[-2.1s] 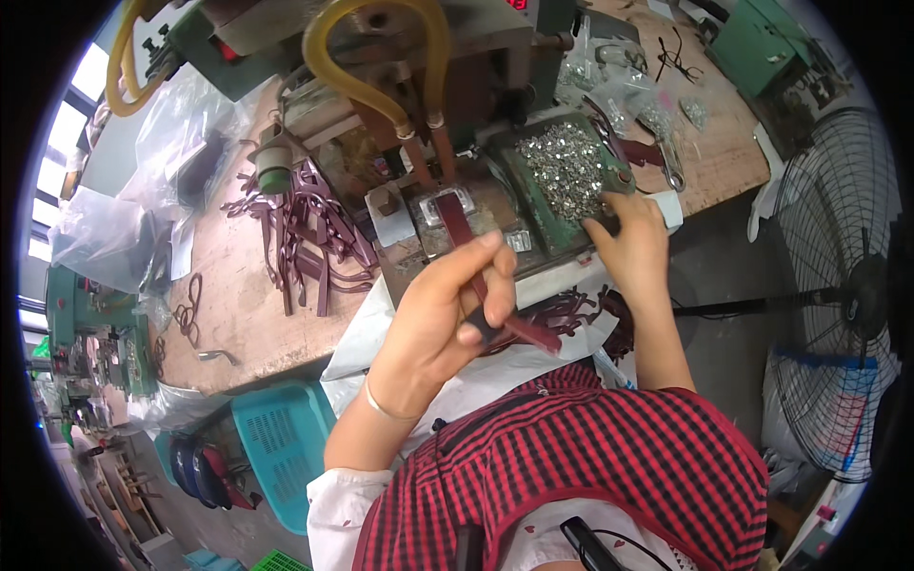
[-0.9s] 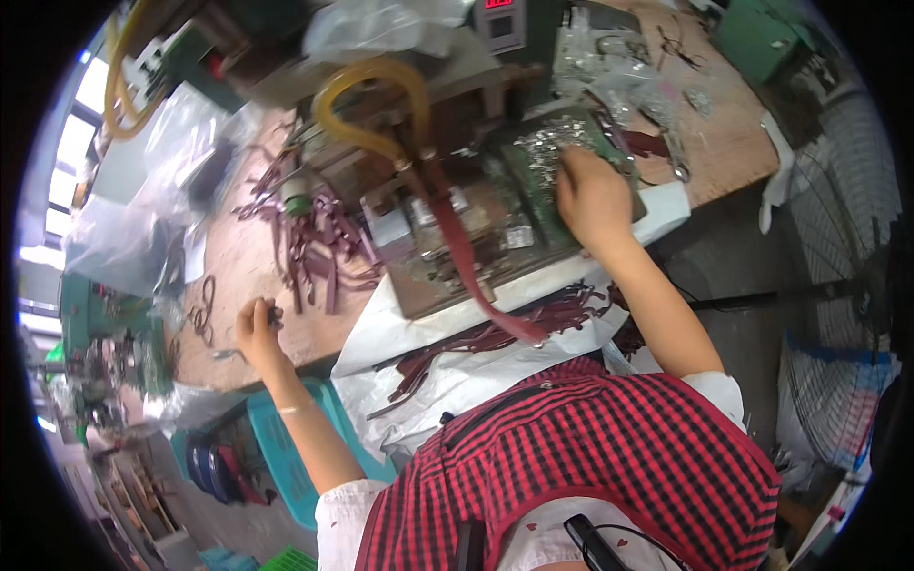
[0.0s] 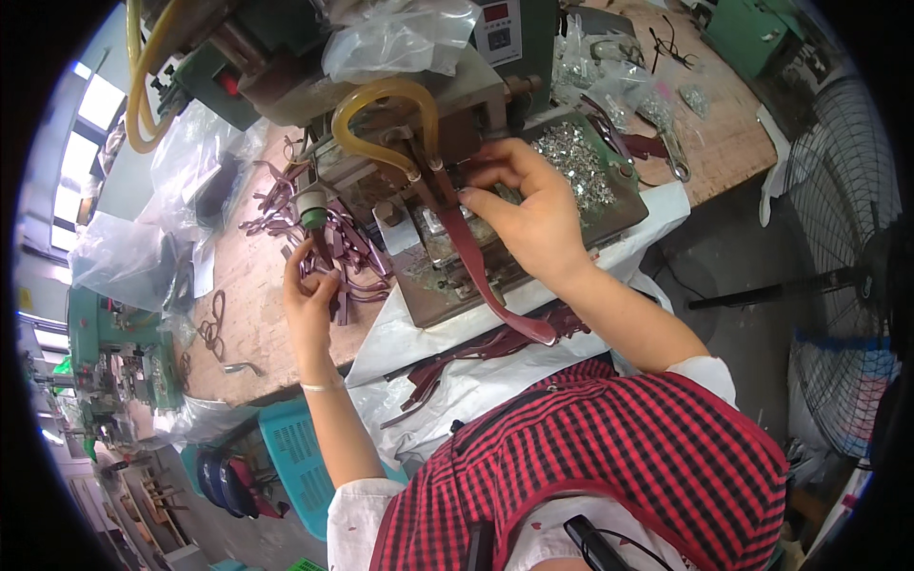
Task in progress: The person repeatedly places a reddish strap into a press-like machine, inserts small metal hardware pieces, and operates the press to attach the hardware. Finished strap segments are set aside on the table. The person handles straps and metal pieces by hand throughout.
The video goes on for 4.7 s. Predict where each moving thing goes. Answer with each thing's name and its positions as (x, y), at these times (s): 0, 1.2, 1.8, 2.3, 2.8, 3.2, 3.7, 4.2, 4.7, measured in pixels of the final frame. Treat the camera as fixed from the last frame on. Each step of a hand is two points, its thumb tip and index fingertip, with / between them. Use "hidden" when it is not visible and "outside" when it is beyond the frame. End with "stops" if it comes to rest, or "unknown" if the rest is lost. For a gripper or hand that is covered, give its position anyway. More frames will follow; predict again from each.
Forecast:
maroon strap: (323, 254) (482, 285) (484, 291) (484, 291) (484, 291) hidden hidden hidden hidden
maroon strap: hidden hidden hidden (333, 323) (284, 296) (485, 289) (478, 287) (493, 289) (493, 289)
left hand: (327, 268)/(312, 244) (486, 284)/(489, 267) (320, 302)/(312, 297) (330, 351)/(329, 348) (274, 295)/(290, 280) (485, 270)/(478, 267) (474, 289)/(471, 278) (274, 266)/(272, 263) (290, 253)/(288, 245)
right hand: (465, 191)/(470, 156) (568, 125)/(572, 123) (563, 144)/(562, 134) (610, 198)/(605, 183) (454, 194)/(455, 159) (524, 181)/(519, 156) (536, 168)/(536, 156) (560, 140)/(553, 135) (573, 194)/(567, 178)

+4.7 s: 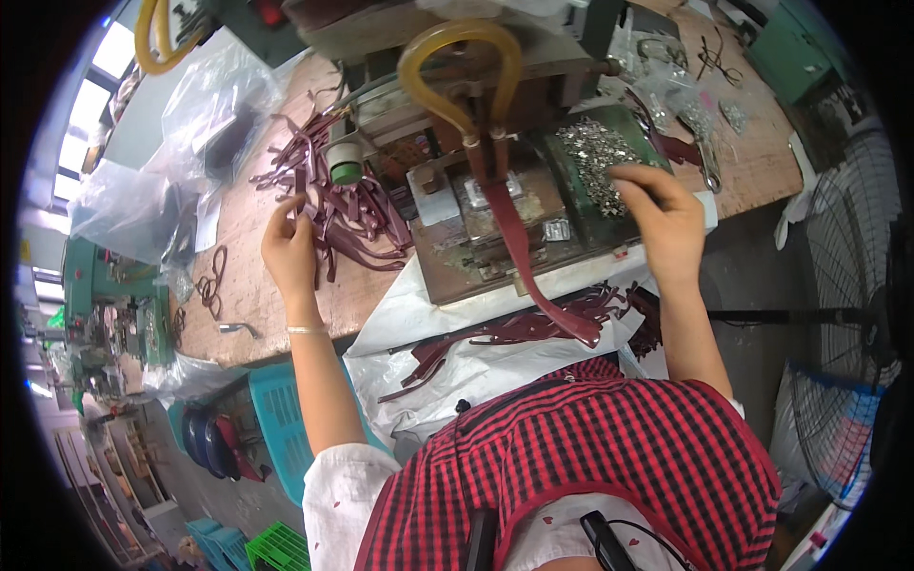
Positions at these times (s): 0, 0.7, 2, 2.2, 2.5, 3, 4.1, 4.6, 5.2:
maroon strap: (300, 197) (385, 254) (444, 257) (444, 257) (444, 257) (444, 257) hidden hidden hidden
maroon strap: hidden hidden hidden hidden (285, 232) (303, 239) (532, 267) stops
pile of maroon straps: (336, 193) (336, 193) (336, 193) (336, 193) (336, 193) (336, 193) (336, 193) (336, 193) (366, 182)
left hand: (307, 211)/(305, 202) (391, 257)/(388, 243) (331, 263)/(334, 254) (344, 248)/(347, 238) (283, 243)/(279, 239) (293, 233)/(304, 217) (521, 260)/(531, 253) (509, 280)/(509, 268) (374, 132)/(355, 112)
right hand: (619, 187)/(614, 170) (496, 175)/(503, 125) (578, 123)/(581, 109) (629, 159)/(633, 146) (649, 185)/(647, 174) (551, 144)/(544, 131) (613, 169)/(621, 155) (631, 168)/(636, 162) (638, 168)/(641, 157)

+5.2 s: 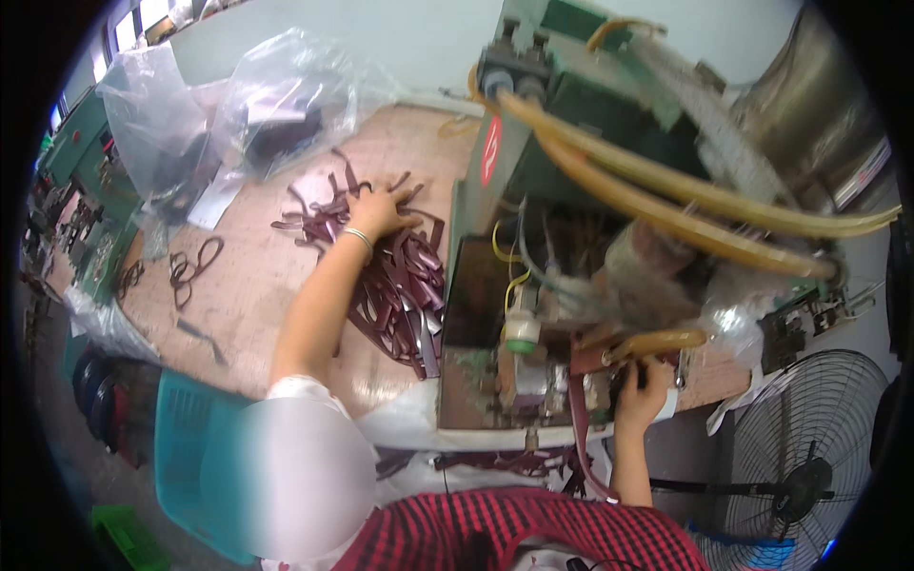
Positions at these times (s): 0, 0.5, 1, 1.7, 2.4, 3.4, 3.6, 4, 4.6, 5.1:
maroon strap: hidden hidden (359, 319) (585, 440) (574, 440) (574, 450) (574, 450) hidden hidden hidden
maroon strap: hidden hidden hidden hidden hidden hidden hidden (319, 310) (535, 429) (551, 435)
pile of maroon straps: (383, 264) (357, 288) (361, 301) stops
small black tool: hidden hidden (351, 336) (555, 459) (540, 467) hidden hidden (351, 344) (547, 465) hidden
left hand: (417, 223)/(406, 191) (380, 353)/(401, 348) (340, 303)/(345, 286) (576, 401)/(585, 416) (556, 423)/(555, 430) (273, 472)/(271, 475) (343, 298)/(352, 282) (343, 316)/(351, 298) (560, 403)/(571, 418) (485, 457)/(486, 453)
right hand: (633, 362)/(638, 355) (619, 365)/(625, 348) (570, 360)/(585, 320) (613, 359)/(622, 354) (601, 338)/(604, 333) (632, 380)/(635, 368) (592, 351)/(601, 330) (579, 377)/(595, 333) (619, 356)/(627, 352) (647, 359)/(647, 351)

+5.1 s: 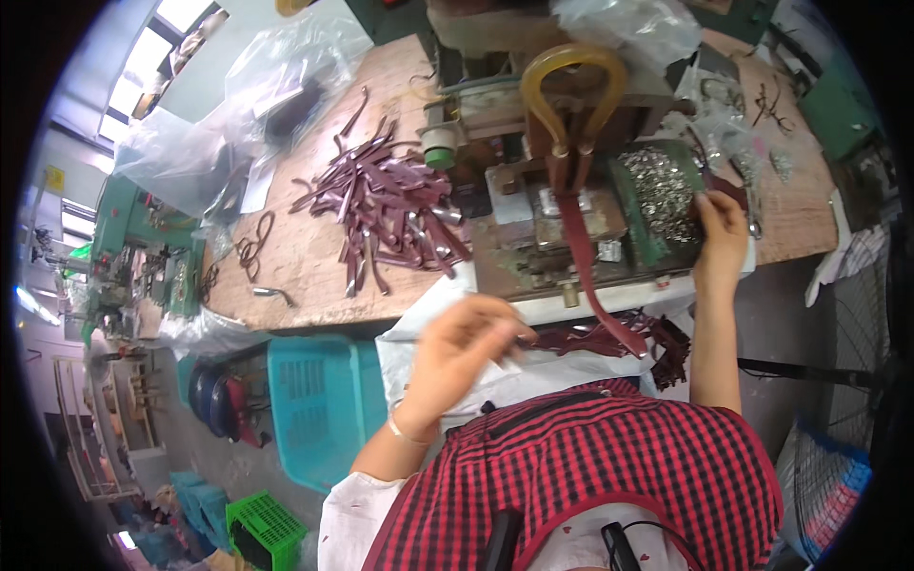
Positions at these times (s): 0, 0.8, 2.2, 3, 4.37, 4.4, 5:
maroon strap: hidden (380, 244) (575, 279) (579, 284) hidden hidden hidden
left hand: (503, 316)/(508, 312) (374, 222)/(364, 221) (584, 288)/(597, 277) (343, 211)/(345, 194) (580, 258)/(590, 255) (579, 258)/(588, 256) (312, 279)/(311, 269)
right hand: (701, 196)/(700, 188) (702, 238)/(703, 226) (642, 183)/(652, 169) (692, 230)/(694, 217) (659, 204)/(667, 190) (659, 205)/(666, 192) (694, 200)/(699, 189)

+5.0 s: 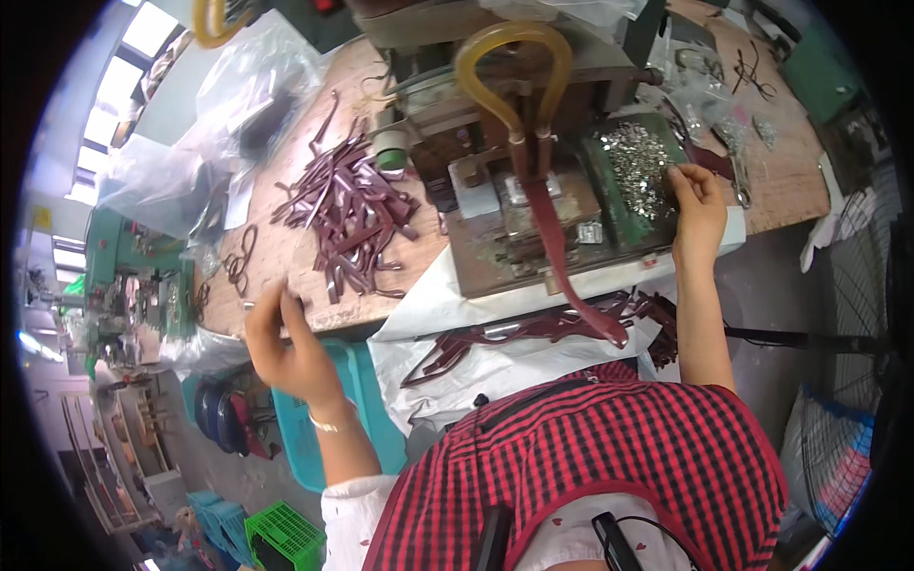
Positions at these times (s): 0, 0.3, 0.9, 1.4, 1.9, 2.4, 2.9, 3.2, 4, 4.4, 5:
maroon strap: hidden hidden (345, 192) (509, 288) (562, 269) (561, 273) (561, 273) (561, 273) hidden hidden hidden
maroon strap: hidden hidden hidden hidden hidden hidden hidden (316, 198) (538, 281) (558, 269) (556, 275)
left hand: (292, 296)/(290, 287) (355, 208)/(359, 189) (350, 192)/(347, 185) (529, 279)/(531, 265) (567, 261)/(567, 251) (434, 178)/(369, 134) (326, 219)/(328, 206) (332, 187)/(334, 187) (553, 264)/(544, 249) (567, 257)/(556, 253) (389, 215)/(384, 206)
right hand: (672, 172)/(676, 160) (633, 146)/(629, 135) (544, 171)/(547, 142) (545, 195)/(549, 130) (637, 175)/(640, 165) (635, 156)/(632, 143) (646, 171)/(645, 161) (589, 169)/(583, 150) (631, 185)/(636, 160) (647, 159)/(647, 150) (643, 156)/(644, 147)

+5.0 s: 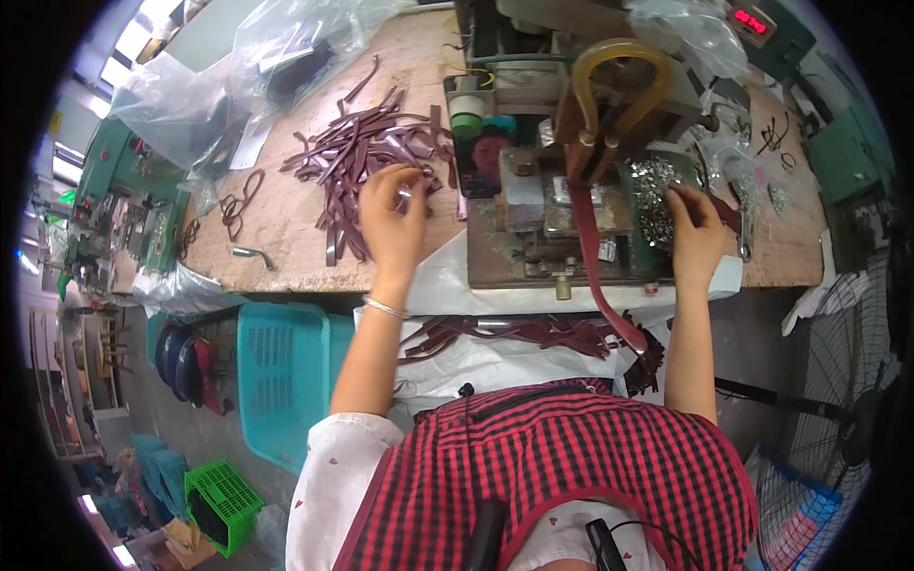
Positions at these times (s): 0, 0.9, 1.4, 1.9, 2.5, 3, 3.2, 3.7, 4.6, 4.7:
maroon strap: hidden hidden (381, 201) (588, 275) (597, 278) (594, 281) (594, 281) (594, 281) hidden hidden
maroon strap: hidden hidden hidden hidden hidden hidden hidden (419, 193) (595, 277) (587, 277)
left hand: (419, 185)/(417, 175) (390, 177)/(390, 174) (384, 189)/(386, 179) (572, 273)/(592, 267) (560, 281)/(573, 268) (376, 99)/(365, 83) (406, 197)/(391, 192) (413, 202)/(422, 194) (595, 267)/(607, 258) (591, 263)/(602, 257)
right hand: (673, 196)/(676, 188) (598, 183)/(610, 159) (593, 201)/(609, 148) (664, 225)/(672, 220) (680, 215)/(683, 207) (672, 206)/(673, 196) (658, 194)/(659, 187) (617, 177)/(625, 155) (657, 214)/(669, 198) (657, 211)/(666, 202)

